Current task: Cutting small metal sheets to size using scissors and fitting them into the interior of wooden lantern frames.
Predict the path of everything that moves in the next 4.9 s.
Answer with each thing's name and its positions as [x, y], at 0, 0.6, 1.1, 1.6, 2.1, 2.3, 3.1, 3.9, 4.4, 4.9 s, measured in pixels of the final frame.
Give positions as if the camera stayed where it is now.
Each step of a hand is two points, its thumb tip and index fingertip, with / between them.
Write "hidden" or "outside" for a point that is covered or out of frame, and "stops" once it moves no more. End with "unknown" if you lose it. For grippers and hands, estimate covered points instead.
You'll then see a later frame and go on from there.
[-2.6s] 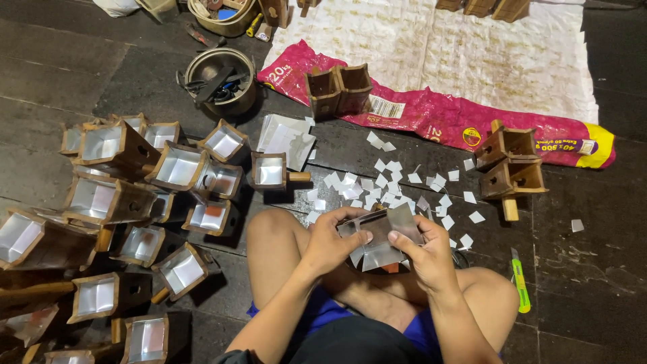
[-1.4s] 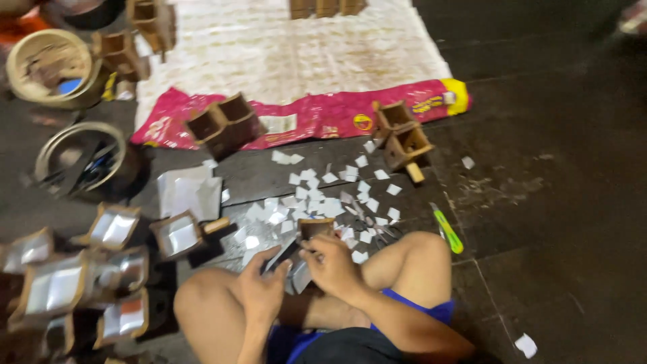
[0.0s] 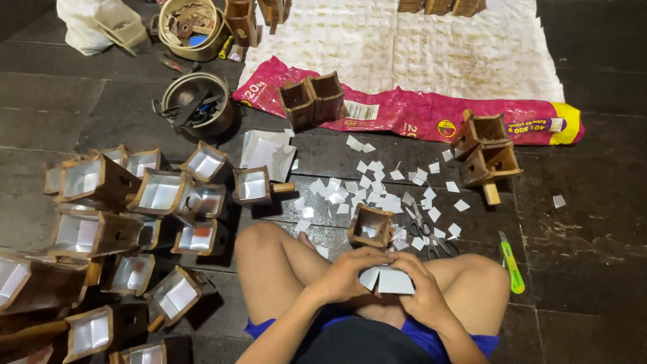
folded silver metal sheet: [387, 280] [385, 291] [380, 258] [370, 254] [367, 250] [367, 242] [361, 248] [357, 243] [354, 238] [350, 234]
left hand: [376, 294]/[388, 261] [375, 315]/[375, 274] [362, 255]/[364, 235] [355, 254]/[369, 229] [357, 242]/[367, 225] [350, 246]/[341, 212] [350, 233]/[355, 223] [346, 240]/[351, 220] [340, 237]/[346, 217] [340, 238]/[343, 214]
right hand: [403, 295]/[390, 269] [390, 322]/[383, 276] [390, 261]/[391, 245] [381, 246]/[380, 233] [381, 237]/[377, 225] [389, 238]/[388, 222] [372, 253]/[371, 236] [366, 245]/[367, 240] [360, 244]/[360, 241] [360, 243]/[356, 235]

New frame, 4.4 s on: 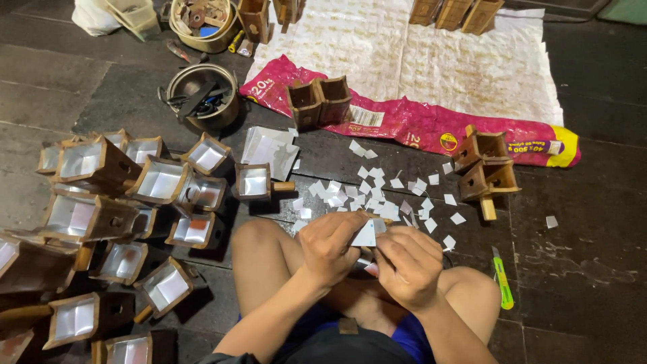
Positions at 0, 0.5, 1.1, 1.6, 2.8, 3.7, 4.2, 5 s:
folded silver metal sheet: [369, 238] [365, 234] [364, 225] [384, 232] [391, 231] [383, 231] stops
left hand: [354, 236]/[364, 217] [353, 237]/[359, 213] [345, 232]/[352, 204] [380, 245]/[373, 213] [382, 235]/[385, 223] [372, 227]/[374, 226] [370, 228]/[374, 226] [363, 227]/[378, 210]
right hand: [374, 244]/[376, 241] [375, 243]/[372, 235] [383, 242]/[376, 226] [407, 239]/[407, 213] [401, 239]/[400, 220] unknown

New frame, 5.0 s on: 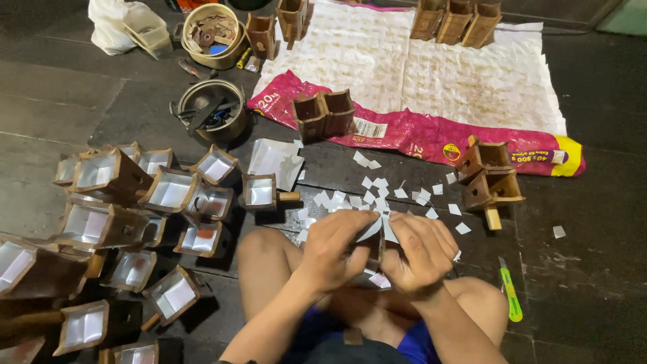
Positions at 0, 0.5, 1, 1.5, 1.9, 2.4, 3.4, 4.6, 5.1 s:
folded silver metal sheet: [380, 234] [376, 243] [368, 239] [366, 234] [358, 229] [362, 211] [386, 232] [387, 228] [382, 229]
left hand: [363, 233]/[377, 216] [372, 231]/[373, 224] [367, 233]/[367, 222] [359, 233]/[363, 217] [348, 233]/[355, 214] [344, 218]/[341, 205] [377, 241]/[378, 220] [378, 229]/[380, 220] [375, 228]/[378, 222]
right hand: [394, 233]/[385, 221] [381, 252]/[387, 236] [379, 246]/[376, 237] [372, 243]/[373, 237] [366, 239]/[361, 234] [365, 227]/[386, 196] [396, 241]/[399, 214] [396, 230]/[392, 211] [392, 226]/[382, 219]

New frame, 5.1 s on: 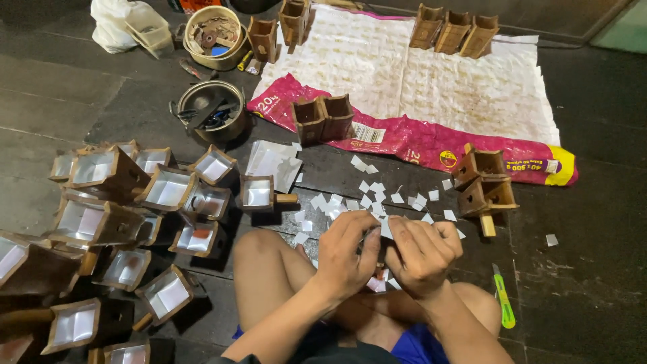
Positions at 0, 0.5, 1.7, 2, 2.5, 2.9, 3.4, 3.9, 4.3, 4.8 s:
folded silver metal sheet: [384, 231] [382, 233] [379, 233] [386, 247] [387, 254] [383, 251] [379, 248] [373, 237] [374, 234] [379, 240]
left hand: [377, 230]/[381, 224] [373, 243]/[373, 228] [379, 251]/[376, 221] [373, 244]/[378, 232] [385, 244]/[382, 238] [380, 242]/[379, 236] [380, 238]/[379, 233] [361, 235]/[365, 221] [366, 233]/[366, 221] [367, 245]/[374, 227]
right hand: [394, 228]/[385, 221] [390, 238]/[389, 216] [391, 242]/[394, 223] [390, 260]/[396, 239] [389, 260]/[393, 248] [388, 256]/[388, 251] [385, 263]/[383, 255] [383, 264]/[377, 256] [382, 258]/[386, 233] [405, 251]/[395, 232]

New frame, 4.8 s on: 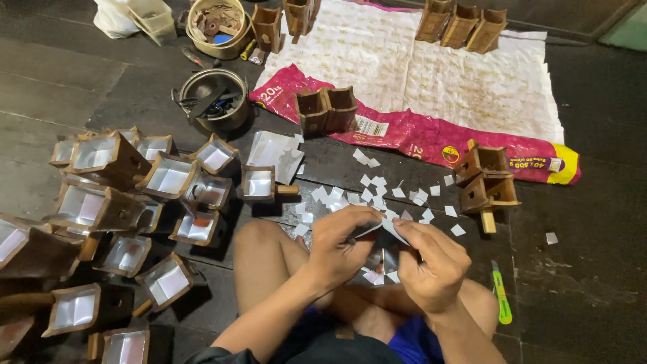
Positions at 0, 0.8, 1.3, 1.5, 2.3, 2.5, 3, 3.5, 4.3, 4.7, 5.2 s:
folded silver metal sheet: [382, 236] [383, 220] [409, 236] [405, 235] [395, 236] [395, 237] [393, 238] [393, 237] [393, 239] [396, 240] [395, 250]
left hand: [369, 240]/[378, 222] [365, 229]/[360, 209] [395, 240]/[402, 222] [394, 235]/[400, 221] [385, 239]/[386, 226] [386, 242]/[389, 228] [385, 244]/[384, 232] [384, 243]/[385, 234] [374, 245]/[380, 239] [376, 247]/[386, 227] [392, 251]/[388, 236]
right hand: [408, 247]/[398, 227] [408, 231]/[412, 209] [415, 248]/[420, 221] [404, 249]/[416, 222] [405, 243]/[405, 221] [402, 246]/[403, 223] [404, 246]/[404, 222] [401, 245]/[401, 224] [399, 246]/[400, 225] [393, 250]/[401, 230] [393, 263]/[400, 243]

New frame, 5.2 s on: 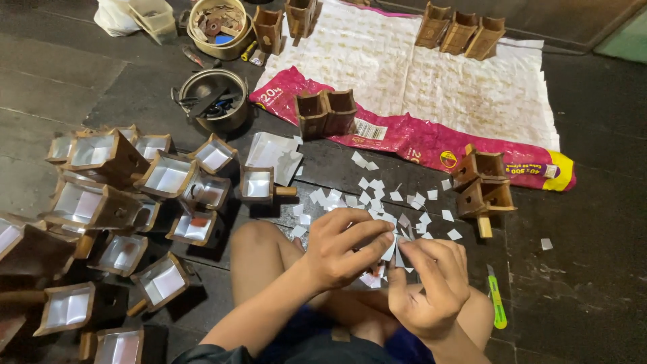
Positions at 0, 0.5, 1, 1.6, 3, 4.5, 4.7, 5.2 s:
folded silver metal sheet: [395, 252] [393, 251] [388, 247] [402, 241] [402, 228] [387, 229] stops
left hand: [392, 252]/[389, 237] [382, 236]/[384, 229] [382, 236]/[386, 227] [374, 240]/[380, 222] [394, 237]/[395, 220] [385, 235]/[384, 219] [383, 233]/[387, 222] [384, 238]/[384, 227]
right hand: [393, 265]/[401, 245] [392, 257]/[392, 247] [385, 254]/[386, 249] [396, 253]/[405, 224] [411, 241]/[414, 219] [402, 237]/[400, 219] stops

